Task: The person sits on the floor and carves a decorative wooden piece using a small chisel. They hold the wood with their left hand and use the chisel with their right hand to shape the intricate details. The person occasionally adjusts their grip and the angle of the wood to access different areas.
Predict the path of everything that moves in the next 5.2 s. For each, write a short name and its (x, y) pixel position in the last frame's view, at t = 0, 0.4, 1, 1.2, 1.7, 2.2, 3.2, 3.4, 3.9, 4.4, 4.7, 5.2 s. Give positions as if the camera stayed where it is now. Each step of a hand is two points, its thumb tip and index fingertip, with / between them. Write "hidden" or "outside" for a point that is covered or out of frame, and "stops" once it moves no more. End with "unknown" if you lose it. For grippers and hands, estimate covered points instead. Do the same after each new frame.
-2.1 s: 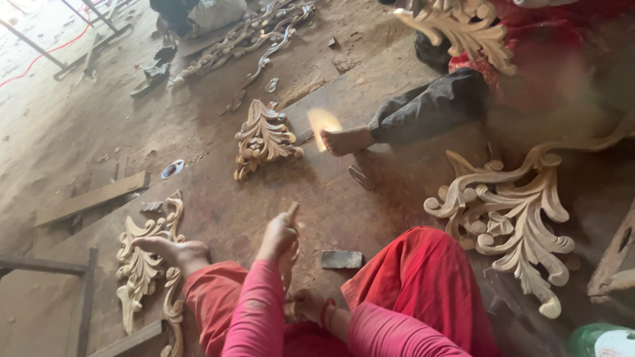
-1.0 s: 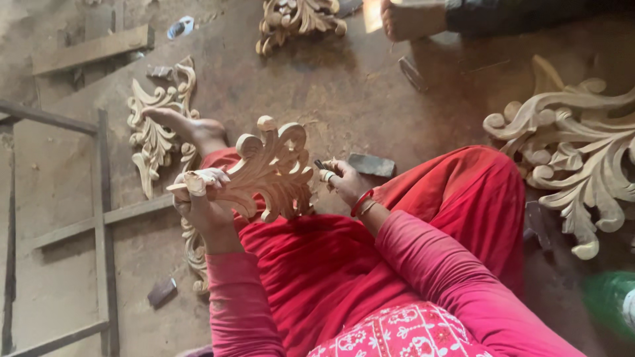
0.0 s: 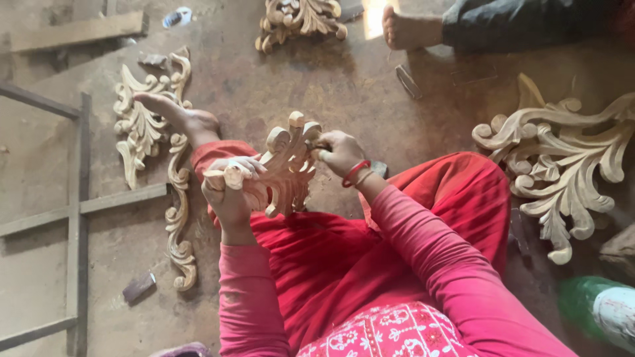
carved wooden leaf ornament: (281, 171) (274, 173) (281, 169) (282, 172) (290, 173) (297, 151) (323, 150) (322, 156) (315, 152) (308, 148) (311, 158) (300, 161)
small dark metal chisel: (317, 145) (300, 153) (331, 150) (327, 149) (320, 153) (316, 150) hidden hidden hidden (337, 181) (335, 187) (332, 197)
left hand: (234, 168)/(242, 175) (229, 157)/(238, 164) (262, 145)/(266, 153) (264, 143)/(267, 152) (278, 130)/(281, 137) (301, 109)/(295, 121) (340, 115)/(330, 105) (337, 120)/(330, 109) (325, 118)/(325, 102) (319, 120)/(323, 102) (318, 125)/(322, 106) (306, 126)/(307, 105)
right hand: (316, 154)/(317, 146) (305, 156)/(304, 152) (308, 150)/(308, 150) (304, 159)/(300, 155) (324, 161)/(311, 152) (312, 156)/(316, 138) (324, 187)/(324, 185) (323, 191)/(322, 185) (313, 189)/(319, 184) (312, 193)/(314, 183) (310, 198)/(314, 191) (301, 194)/(305, 191)

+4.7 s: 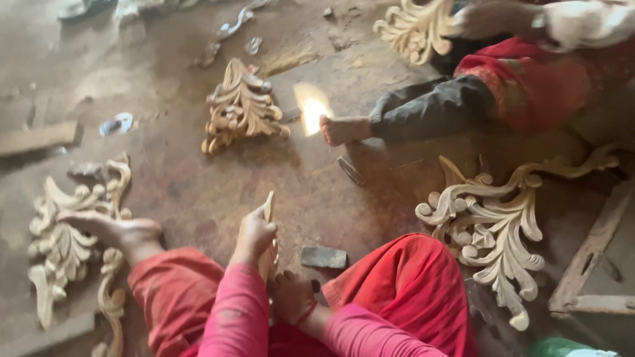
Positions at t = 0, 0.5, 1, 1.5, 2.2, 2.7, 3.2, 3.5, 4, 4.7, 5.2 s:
carved wooden leaf ornament: (268, 260) (257, 266) (252, 269) (246, 278) (260, 302) (258, 284) (245, 303) (243, 293) (238, 297) (243, 288) (250, 289)
small dark metal chisel: (296, 285) (294, 298) (286, 295) (277, 298) (301, 305) (291, 302) (283, 319) (281, 308) (269, 316) (282, 306) (261, 313)
left hand: (271, 227)/(272, 207) (259, 230)/(257, 210) (255, 234)/(255, 219) (248, 236)/(243, 226) (257, 248)/(253, 236) (262, 242)/(259, 230) (251, 256)/(248, 244) (243, 251)/(240, 238) (233, 248)/(228, 236) (248, 245)/(246, 232) (251, 246)/(252, 235)
right hand: (271, 303)/(275, 295) (261, 303)/(265, 297) (261, 304)/(261, 299) (273, 302)/(278, 296) (283, 316)/(279, 307) (274, 311)/(270, 302) (267, 324)/(268, 322) (262, 314)/(264, 313) (269, 321)/(269, 312) (258, 317)/(255, 313) (259, 320)/(255, 318)

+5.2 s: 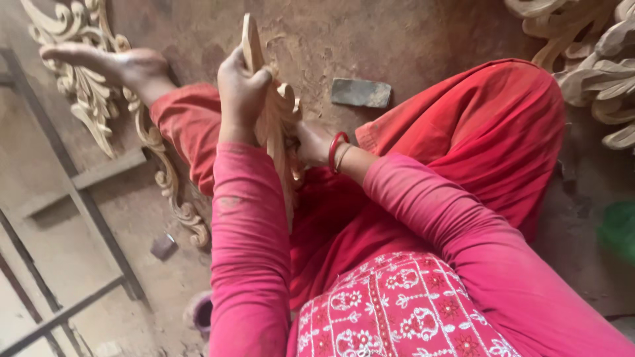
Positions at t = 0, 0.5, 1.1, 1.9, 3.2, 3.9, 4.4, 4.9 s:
carved wooden leaf ornament: (276, 121) (278, 121) (278, 121) (265, 132) (212, 232) (197, 271) (192, 280) (191, 279)
small dark metal chisel: (296, 143) (301, 147) (304, 152) (314, 169) (288, 184) (304, 210) (309, 216) (297, 224)
left hand: (266, 64)/(264, 45) (270, 65)/(265, 46) (268, 66)/(264, 49) (242, 69)/(236, 55) (159, 246)/(96, 228) outside/(90, 350) (112, 351)/(109, 343) outside/(104, 351)
right hand: (293, 151)/(290, 147) (294, 150)/(291, 139) (298, 152)/(300, 145) (314, 176)/(320, 167) (289, 191)/(286, 180) (303, 223)/(302, 202) (310, 227)/(306, 208) (301, 235)/(292, 216)

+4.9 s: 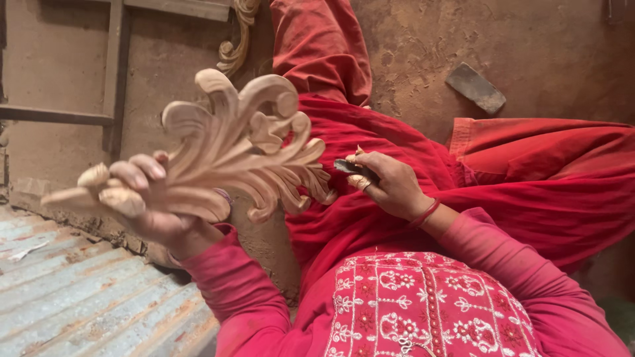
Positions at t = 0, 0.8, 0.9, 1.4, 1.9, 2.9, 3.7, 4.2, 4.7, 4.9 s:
carved wooden leaf ornament: (230, 159) (286, 165) (289, 164) (319, 85) (316, 90) (351, 96) (352, 95) (323, 95) (416, 93) (411, 80)
small dark metal chisel: (354, 169) (353, 146) (338, 153) (366, 130) (366, 117) (416, 124) (408, 124) (394, 116) (447, 112) (438, 115)
left hand: (119, 195)/(102, 177) (206, 222)/(198, 192) (217, 189)/(210, 158) (292, 70)/(312, 56) (309, 82)/(326, 82) (312, 109)/(323, 121) (306, 114)/(321, 118) (292, 107)/(309, 117) (408, 103)/(406, 79) (425, 109)/(425, 82)
right hand: (351, 181)/(353, 159) (346, 162)/(337, 150) (343, 161)/(335, 148) (361, 145)/(367, 123) (372, 130)/(374, 114) (385, 127)/(387, 115) (377, 123)/(380, 106) (361, 123)/(363, 116) (406, 119)/(411, 107) (403, 118)/(407, 114)

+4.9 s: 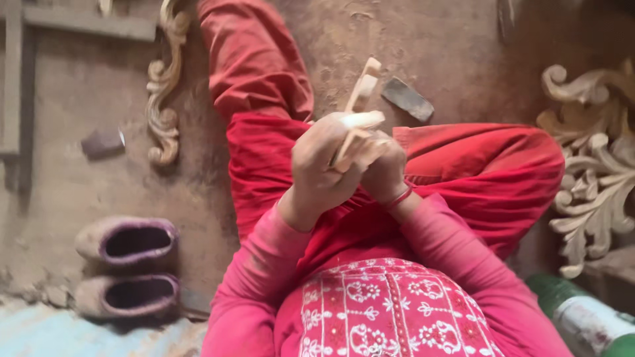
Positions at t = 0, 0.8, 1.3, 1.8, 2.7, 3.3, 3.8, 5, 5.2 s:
carved wooden leaf ornament: (355, 124) (328, 132) (312, 150) (323, 158) (331, 155) (302, 152) (312, 153) (336, 123) (329, 138)
small dark metal chisel: (378, 148) (352, 158) (337, 164) (378, 134) (343, 137) (341, 126) (364, 129) hidden hidden
left hand: (370, 147)/(367, 125) (347, 145)/(335, 130) (280, 151)/(261, 131) (298, 166)/(281, 145) (317, 157)/(305, 143) (256, 157)/(234, 142) (265, 173)/(248, 150) (350, 147)/(338, 127) (334, 150)/(324, 143)
right hand: (349, 153)/(352, 150) (347, 150)/(348, 143) (339, 170)/(341, 166) (347, 148)/(345, 143) (337, 145)/(342, 140) (344, 133)/(346, 134) (342, 132)/(344, 124) (361, 111)/(366, 109) (342, 122)/(340, 109)

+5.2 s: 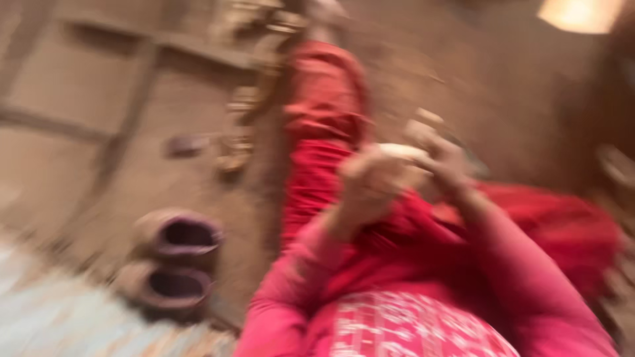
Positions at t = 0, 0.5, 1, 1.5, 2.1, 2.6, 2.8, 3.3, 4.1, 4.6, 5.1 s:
carved wooden leaf ornament: (412, 159) (408, 167) (393, 164) (400, 168) (419, 173) (371, 146) (336, 147) (348, 157) (347, 144) (368, 142) (367, 139)
small dark metal chisel: hidden (408, 150) (423, 149) (418, 134) (455, 146) (389, 147) (394, 167) (379, 171) (384, 164) (404, 155) (404, 159)
left hand: (414, 170)/(407, 161) (384, 167)/(373, 148) (356, 161)/(344, 144) (372, 172)/(364, 150) (397, 177)/(393, 153) (334, 130)/(321, 116) (282, 130)/(265, 113) (290, 166)/(276, 148) (307, 133)/(290, 117) (339, 148)/(326, 122) (339, 133)/(327, 108)
right hand: (414, 153)/(414, 141) (402, 153)/(409, 151) (425, 158)/(426, 152) (417, 147)/(423, 142) (427, 141)/(430, 137) (392, 154)/(396, 150) (390, 174)/(392, 170) (378, 174)/(376, 169) (378, 168)/(383, 159) (380, 162)/(377, 155) (383, 161)/(380, 155)

